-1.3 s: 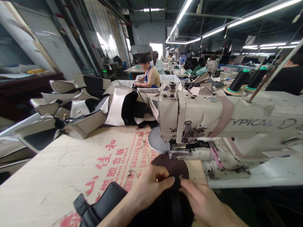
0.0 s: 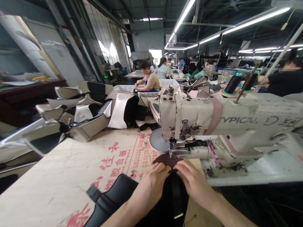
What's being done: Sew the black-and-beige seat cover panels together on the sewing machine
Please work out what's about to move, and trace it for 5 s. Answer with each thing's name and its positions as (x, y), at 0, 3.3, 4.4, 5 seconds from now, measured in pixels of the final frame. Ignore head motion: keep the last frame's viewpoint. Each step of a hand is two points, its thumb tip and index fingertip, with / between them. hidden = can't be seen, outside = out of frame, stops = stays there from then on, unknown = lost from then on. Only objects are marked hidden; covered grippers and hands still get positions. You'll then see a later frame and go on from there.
black-and-beige seat cover with buckle strap: (160, 206) (127, 160) (127, 156) (127, 156)
left hand: (165, 177)/(172, 178) (160, 145)/(165, 156) (161, 144)/(163, 153) (163, 144)/(165, 153)
right hand: (179, 173)/(173, 173) (169, 155)/(166, 157) (169, 151)/(167, 154) (169, 151)/(167, 155)

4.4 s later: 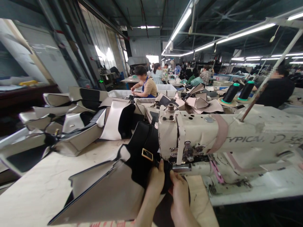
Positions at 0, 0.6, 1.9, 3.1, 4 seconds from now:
left hand: (161, 161)/(164, 171) (163, 162)/(166, 171) (165, 163)/(165, 168) (163, 161)/(164, 163) (164, 162)/(164, 164)
right hand: (170, 171)/(168, 173) (171, 172)/(168, 175) (170, 172)/(170, 178) (262, 178)/(263, 167) (266, 190)/(267, 173)

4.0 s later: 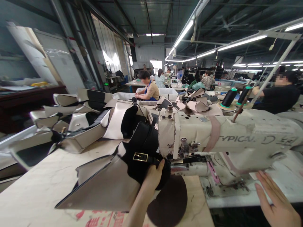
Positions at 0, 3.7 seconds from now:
black-and-beige seat cover with buckle strap: (121, 173) (75, 205)
left hand: (163, 160)/(163, 163) (107, 214)/(118, 194)
right hand: (259, 190)/(260, 174) (158, 177)/(164, 161)

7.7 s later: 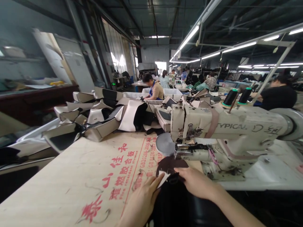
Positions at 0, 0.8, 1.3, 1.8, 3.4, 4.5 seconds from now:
black-and-beige seat cover with buckle strap: (178, 205) (175, 188) hidden hidden (179, 212) (181, 215)
left hand: (158, 191)/(166, 176) (159, 197)/(177, 181) (173, 158)/(171, 153) (166, 153)/(167, 151) (177, 202)/(174, 208) unknown
right hand: (188, 178)/(175, 176) (184, 190)/(174, 186) unknown

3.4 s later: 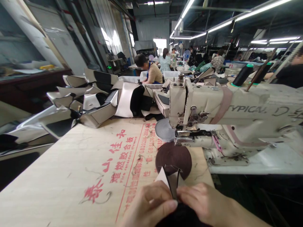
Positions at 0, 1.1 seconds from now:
right hand: (190, 203)/(177, 200) (193, 196)/(178, 193)

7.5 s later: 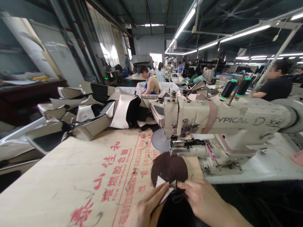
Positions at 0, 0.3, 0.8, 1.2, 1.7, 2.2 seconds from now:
black-and-beige seat cover with buckle strap: (174, 209) (171, 225) outside outside outside (177, 224)
left hand: (162, 204)/(169, 187) (155, 218)/(173, 205) (176, 220)/outside (177, 205)/(169, 223) (171, 209)/(170, 215) (157, 219)/(174, 197)
right hand: (186, 192)/(176, 190) (188, 216)/(172, 213) (192, 221)/(176, 219) (190, 216)/(182, 215) (192, 218)/(178, 215) (189, 208)/(177, 196)

